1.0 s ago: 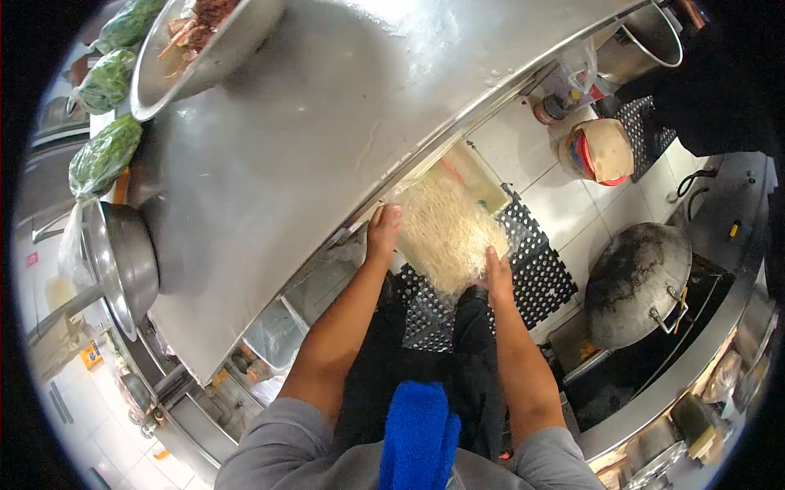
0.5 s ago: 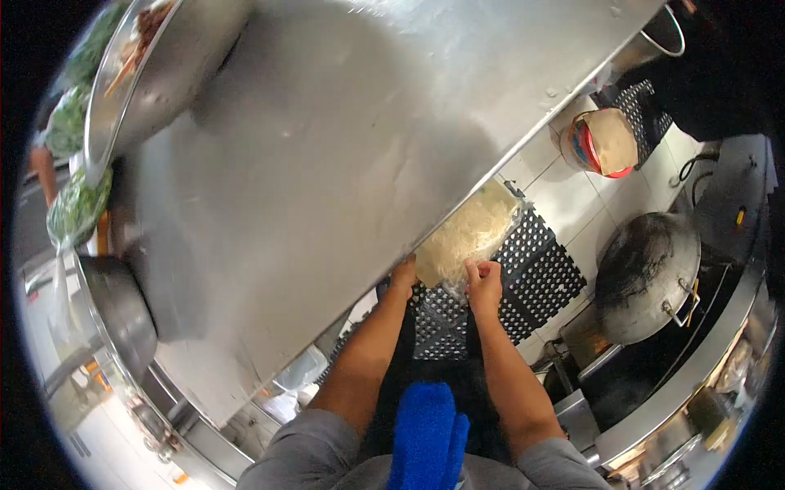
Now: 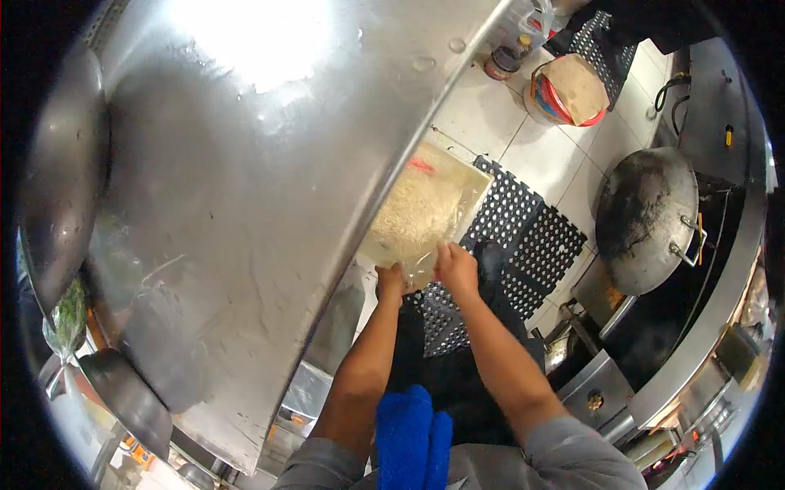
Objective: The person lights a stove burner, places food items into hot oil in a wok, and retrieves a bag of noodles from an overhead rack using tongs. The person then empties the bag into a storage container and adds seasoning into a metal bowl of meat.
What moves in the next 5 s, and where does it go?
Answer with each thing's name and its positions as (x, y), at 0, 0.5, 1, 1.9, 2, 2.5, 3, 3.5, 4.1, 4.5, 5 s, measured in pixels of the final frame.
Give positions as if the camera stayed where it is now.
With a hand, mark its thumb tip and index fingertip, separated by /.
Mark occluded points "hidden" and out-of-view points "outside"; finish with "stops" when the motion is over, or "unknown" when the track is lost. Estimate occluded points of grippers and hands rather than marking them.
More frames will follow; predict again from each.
clear plastic noodle bag: (421, 233) (495, 248) (505, 291) (338, 372) (329, 375) (299, 385) (297, 397) (297, 397) hidden hidden hidden
bunch of pale noodles: (411, 213) (425, 218) (425, 218) (425, 218) (425, 218) (425, 218) (417, 196) stops
metal bowl of meat: (64, 184) (64, 184) (64, 184) (64, 184) (64, 184) (64, 184) (64, 184) (64, 184) (64, 184) (58, 163) outside
left hand: (400, 264)/(388, 262) (399, 270)/(390, 267) (417, 330)/(431, 327) (271, 430)/(266, 426) (274, 403)/(267, 401) (303, 389)/(293, 391) (394, 292)/(377, 269) (373, 259)/(351, 230) outside/(221, 481) (54, 362)/(36, 290) outside
right hand: (435, 253)/(436, 262) (497, 251)/(491, 265) (494, 283)/(487, 294) (469, 349)/(469, 348) (454, 334)/(455, 328) (394, 251)/(421, 225) (412, 238)/(436, 213) (409, 235)/(428, 213) (575, 381)/(561, 370) outside outside

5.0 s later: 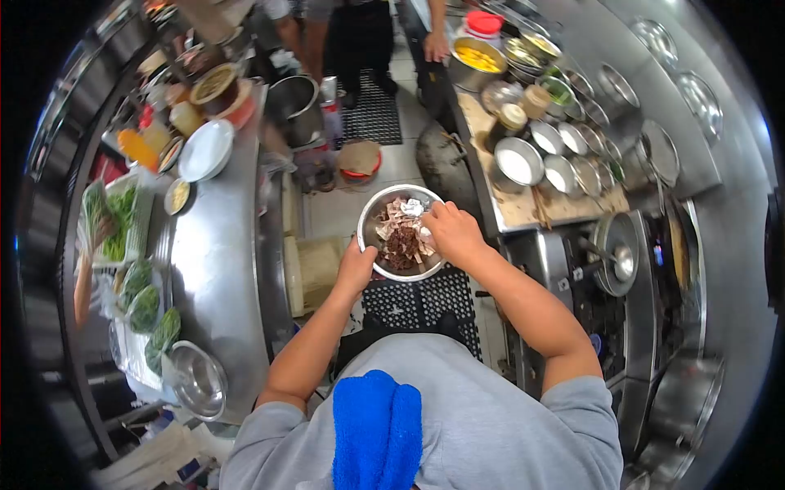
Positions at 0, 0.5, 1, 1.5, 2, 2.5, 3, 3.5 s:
metal bowl of meat: (404, 233) (520, 268) (545, 278) (576, 277) (609, 270) (509, 261) (439, 280) (261, 261)
white coated food pieces: (415, 209) hidden hidden hidden (662, 271) (685, 250) hidden hidden
left hand: (375, 250)/(379, 238) (525, 271)/(528, 257) (570, 280)/(570, 269) (603, 276)/(601, 265) (625, 269)/(623, 258) (559, 259)/(555, 239) (457, 305)/(452, 286) (264, 307)/(255, 301)
right hand: (434, 233)/(431, 223) (554, 260)/(559, 248) (607, 280)/(608, 272) (622, 283)/(623, 270) (666, 267)/(664, 264) (687, 249)/(689, 246) (689, 254)/(685, 246) (540, 351)/(539, 343)

